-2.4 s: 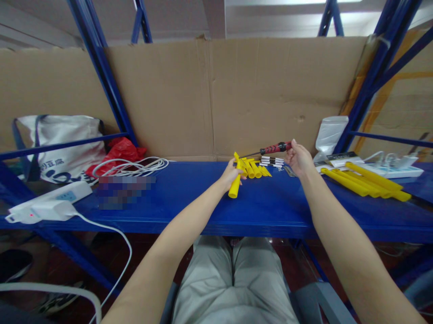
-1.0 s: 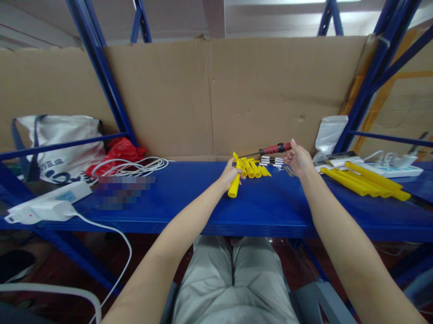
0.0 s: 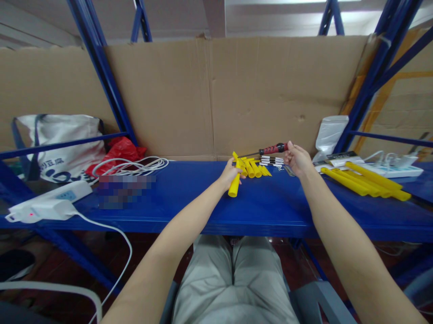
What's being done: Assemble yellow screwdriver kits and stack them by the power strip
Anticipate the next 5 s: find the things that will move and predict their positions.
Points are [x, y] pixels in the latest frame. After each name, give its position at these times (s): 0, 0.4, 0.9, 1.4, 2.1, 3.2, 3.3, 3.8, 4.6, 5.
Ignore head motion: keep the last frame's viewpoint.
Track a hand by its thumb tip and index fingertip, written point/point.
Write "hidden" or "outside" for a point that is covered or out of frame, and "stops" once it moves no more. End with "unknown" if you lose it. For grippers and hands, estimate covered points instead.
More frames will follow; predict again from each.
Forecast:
red and black screwdriver: [271, 149] [271, 150] [285, 152] [274, 159] [263, 166] [261, 179] stops
left hand: [242, 171]/[237, 157] [242, 171]/[238, 157] [245, 172]/[241, 156] [241, 170]/[237, 155] [241, 170]/[238, 154] [247, 179]/[243, 162] [247, 178]/[243, 163] [246, 179]/[245, 166] [248, 178]/[246, 167] [245, 174]/[244, 166]
right hand: [285, 138]/[289, 148] [287, 138]/[290, 147] [306, 135]/[306, 147] [289, 140]/[294, 152] [272, 156]/[277, 159] [269, 175]/[273, 176] unknown

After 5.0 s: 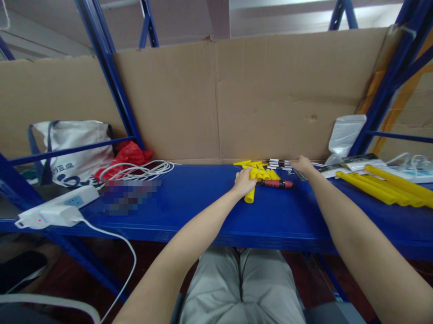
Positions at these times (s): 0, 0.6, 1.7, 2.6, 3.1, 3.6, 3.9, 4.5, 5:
yellow T-shaped scraper: [251, 188] [251, 190] [251, 185] [237, 164] [221, 148] [231, 154] [231, 163] [249, 168] [261, 176]
black and white packaging card: [280, 162] [279, 163] [293, 148] [273, 149] [261, 153] [254, 159] stops
left hand: [253, 179]/[252, 169] [251, 176]/[251, 167] [248, 175]/[245, 173] [237, 152]/[238, 159] [214, 138]/[216, 141] [227, 147]/[230, 150] [229, 154]/[232, 158] [237, 153]/[237, 157] [248, 161]/[247, 161]
right hand: [289, 162]/[294, 158] [284, 162]/[286, 163] [295, 149]/[307, 141] [281, 151]/[285, 151] [269, 154]/[274, 155] [266, 161]/[270, 161] [262, 164]/[267, 164] [259, 162]/[267, 163] [260, 159]/[268, 162]

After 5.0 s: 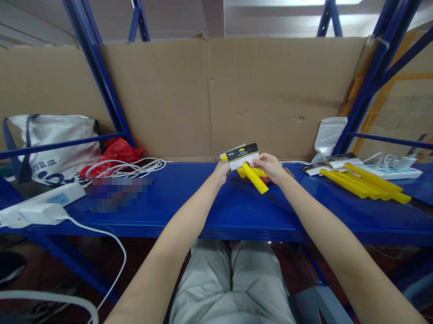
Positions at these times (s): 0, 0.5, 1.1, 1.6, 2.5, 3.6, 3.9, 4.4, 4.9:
yellow T-shaped scraper: [250, 174] [254, 179] [259, 177] [263, 180] [256, 178] [334, 176] [332, 175] [332, 173] [343, 178]
black and white packaging card: [243, 157] [245, 154] [246, 153] [244, 160] [236, 165] [324, 155] [321, 162] [320, 163] [310, 164]
left hand: [238, 159]/[238, 159] [239, 159]/[242, 159] [234, 154]/[239, 157] [243, 157]/[241, 161] [231, 165]/[230, 158] [234, 165]/[233, 161] [234, 166]/[235, 162] [235, 165]/[236, 164] [242, 178]/[244, 178]
right hand: [249, 157]/[258, 160] [251, 155]/[259, 159] [252, 154]/[259, 157] [252, 159]/[256, 159] [244, 175]/[241, 168] [329, 165]/[322, 164] [326, 169]/[320, 170] [333, 169]/[323, 171] [315, 156]/[310, 156]

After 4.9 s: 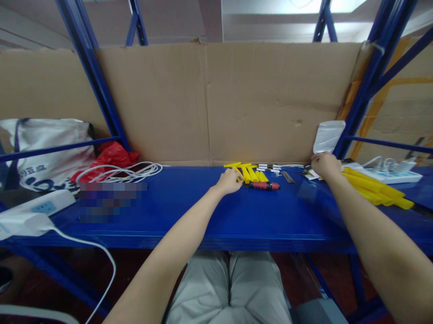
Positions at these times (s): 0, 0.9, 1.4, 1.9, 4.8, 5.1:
yellow T-shaped scraper: [236, 171] [231, 162] [263, 165] [255, 167] [239, 173] [239, 173]
thin metal blade: [288, 177] hidden hidden hidden [289, 173] [292, 169]
left hand: [241, 183]/[242, 183] [229, 163]/[231, 164] [258, 172]/[260, 172] [247, 177]/[246, 166] [242, 178]/[237, 176] [242, 178]/[237, 177]
right hand: [315, 160]/[310, 160] [275, 167]/[272, 166] [283, 156]/[281, 157] [275, 163]/[273, 160] [288, 179]/[294, 178] [289, 169]/[292, 174]

